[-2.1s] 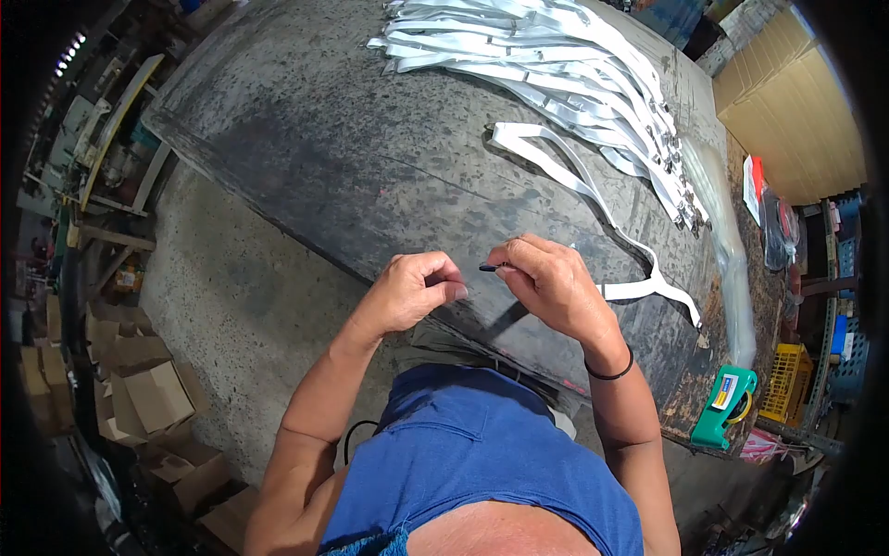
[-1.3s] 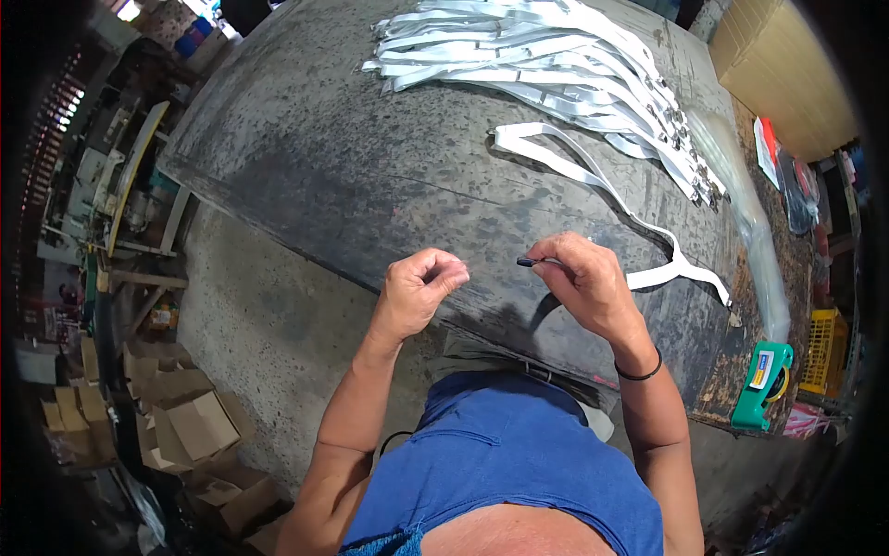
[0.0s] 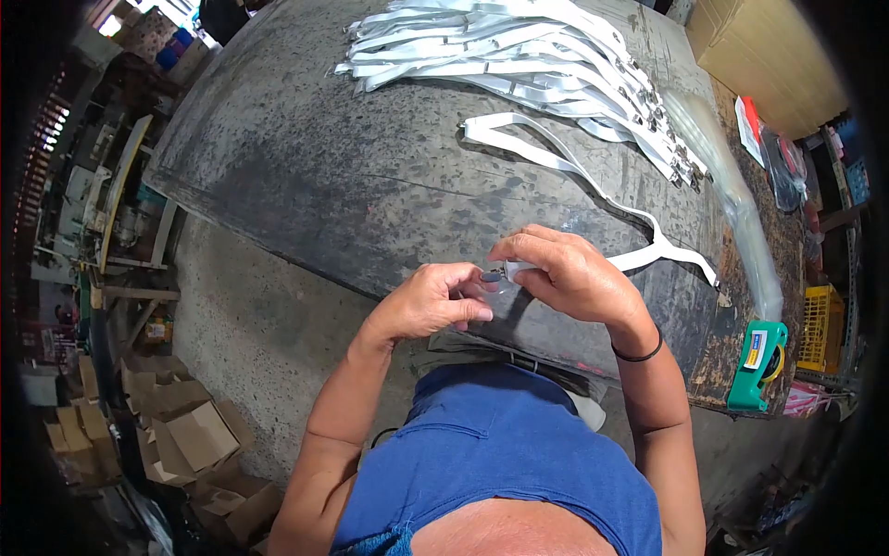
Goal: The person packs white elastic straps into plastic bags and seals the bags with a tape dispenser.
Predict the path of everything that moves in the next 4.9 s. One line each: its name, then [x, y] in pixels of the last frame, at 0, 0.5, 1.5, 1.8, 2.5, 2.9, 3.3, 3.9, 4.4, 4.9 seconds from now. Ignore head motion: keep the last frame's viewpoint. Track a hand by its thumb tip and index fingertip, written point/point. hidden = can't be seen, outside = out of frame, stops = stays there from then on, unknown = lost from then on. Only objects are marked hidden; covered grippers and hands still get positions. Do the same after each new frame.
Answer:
white Y-shaped elastic suspender strap: [625, 261] [630, 260] [630, 262] [633, 260] [633, 261] [629, 260] [630, 260] [640, 257] [612, 251] [605, 250]
long clear plastic bag: [479, 289] [467, 297] [481, 297] [482, 299] [499, 307] [514, 306] [535, 298] [507, 298] [403, 232] [394, 223]
left hand: [489, 305]/[490, 292] [486, 280]/[492, 282] [505, 289]/[501, 290] [506, 291]/[507, 290] [542, 292]/[538, 294] [558, 276]/[553, 288] [567, 269]/[556, 291] [500, 330]/[512, 298] [266, 235]/[259, 230] [489, 241]/[496, 203]
right hand: [524, 278]/[500, 257] [516, 276]/[511, 252] [513, 281]/[508, 254] [524, 283]/[513, 255] [556, 289]/[550, 265] [572, 287]/[577, 280] [562, 282]/[568, 280] [592, 263]/[596, 269] [546, 236]/[552, 243] [517, 232]/[526, 233]

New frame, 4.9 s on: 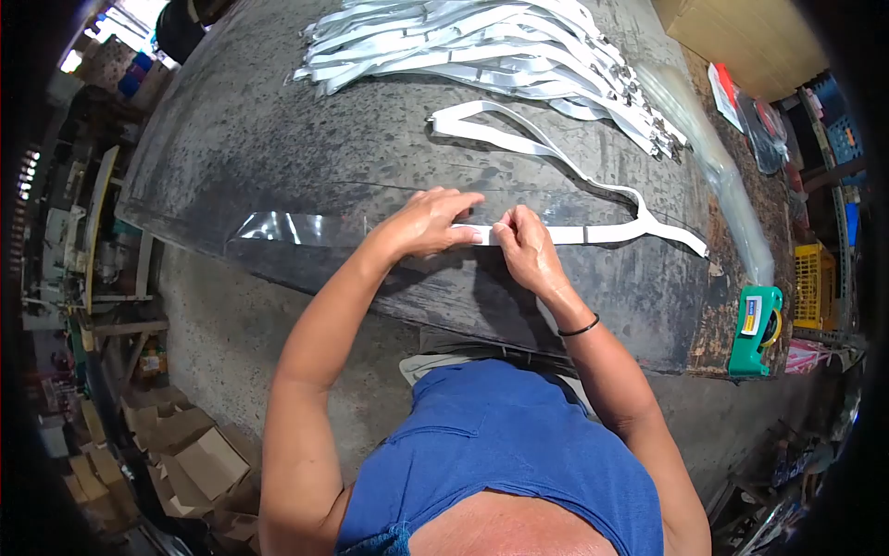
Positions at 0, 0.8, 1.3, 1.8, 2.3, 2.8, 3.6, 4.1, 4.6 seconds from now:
white Y-shaped elastic suspender strap: [592, 235] [626, 240] [579, 246] [578, 249] [592, 257] [605, 251] [622, 255] [623, 253] [589, 261]
long clear plastic bag: [369, 231] [390, 226] [408, 229] [420, 232] [425, 236] [433, 236] [464, 236] [471, 239] [487, 240]
left hand: [470, 238]/[473, 198] [517, 250]/[508, 248] [539, 253]/[530, 248] [571, 258]/[564, 256] [568, 261]/[558, 256] [583, 258]/[568, 255] [615, 266]/[600, 266] [623, 270]/[611, 264] [426, 244]/[413, 205]
right hand: [499, 225]/[508, 226] [554, 244]/[560, 236] [595, 243]/[588, 233] [600, 244]/[598, 228] [628, 253]/[637, 242] [639, 251]/[639, 255] [640, 254]/[632, 252] [638, 257]/[636, 251] [648, 263]/[649, 248]

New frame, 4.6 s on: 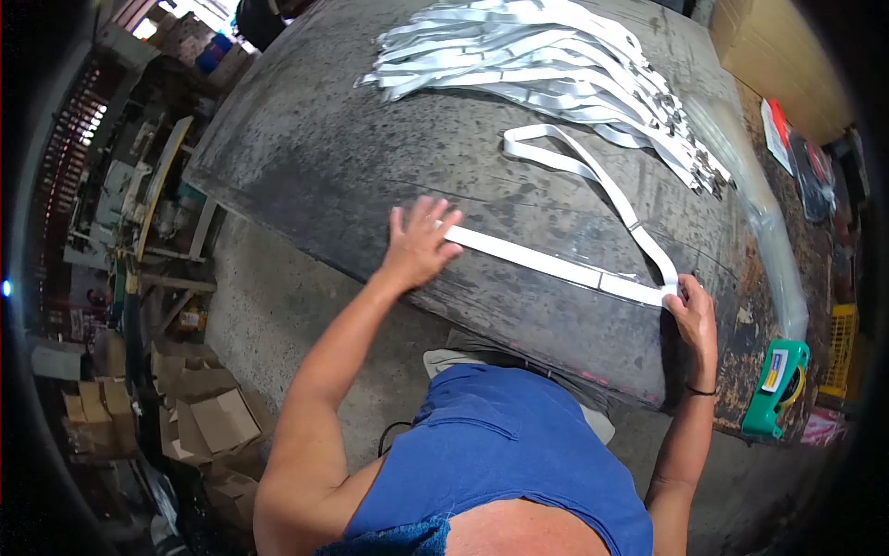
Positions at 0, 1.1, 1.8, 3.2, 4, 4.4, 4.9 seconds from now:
white Y-shaped elastic suspender strap: [611, 285] [616, 284] [615, 286] [635, 309] stops
long clear plastic bag: [525, 256] [533, 261] [539, 275] stops
left hand: [459, 246]/[453, 209] [453, 269]/[440, 227] [471, 199]/[459, 157] [491, 192]/[507, 179] [482, 188]/[501, 171] [486, 188]/[491, 149] [488, 183]/[477, 139]
right hand: [671, 296]/[676, 281] [600, 315]/[629, 276] [677, 314]/[699, 289] [725, 301]/[736, 326] [765, 284]/[771, 280] [760, 275]/[765, 269] [762, 277]/[770, 279]

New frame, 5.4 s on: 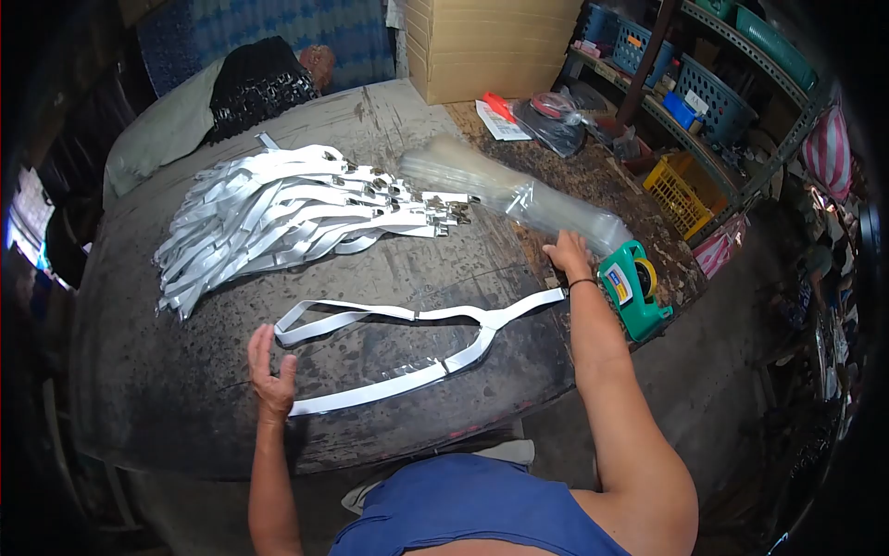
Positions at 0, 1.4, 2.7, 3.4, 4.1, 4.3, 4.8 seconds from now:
long clear plastic bag: hidden [376, 335] [277, 479] [342, 484] [370, 440] [369, 424] [358, 403]
left hand: [292, 357]/[267, 328] [360, 366]/[390, 321] [138, 497]/[135, 483] outside/[252, 555] [384, 434]/[382, 425] [371, 422]/[375, 425] [361, 407]/[369, 410]
right hand: [547, 243]/[559, 230] [413, 359]/[425, 354] [374, 479]/[390, 450] [395, 440]/[399, 428] [378, 429]/[373, 418] [370, 401]/[368, 392] [350, 378]/[358, 371]

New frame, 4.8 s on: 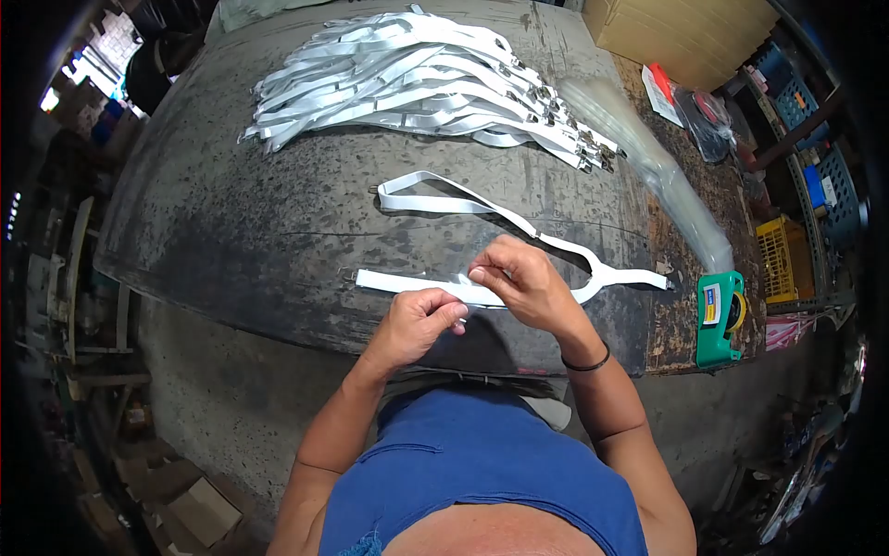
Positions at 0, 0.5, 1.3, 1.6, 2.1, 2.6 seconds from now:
white Y-shaped elastic suspender strap: [556, 243] [556, 243] [556, 243] [556, 243] [535, 236] [552, 243]
long clear plastic bag: [464, 300] [460, 311] [437, 310] [405, 281] [365, 268] [358, 199]
left hand: [461, 306]/[464, 313] [458, 325]/[458, 328] [447, 311]/[452, 318] [405, 288]/[420, 297] [391, 262]/[407, 268] [367, 196]/[383, 194]
right hand: [477, 270]/[485, 266] [464, 290]/[478, 290] [436, 296]/[447, 289] [439, 214]/[445, 186] [444, 192]/[446, 185] [436, 212]/[437, 186]

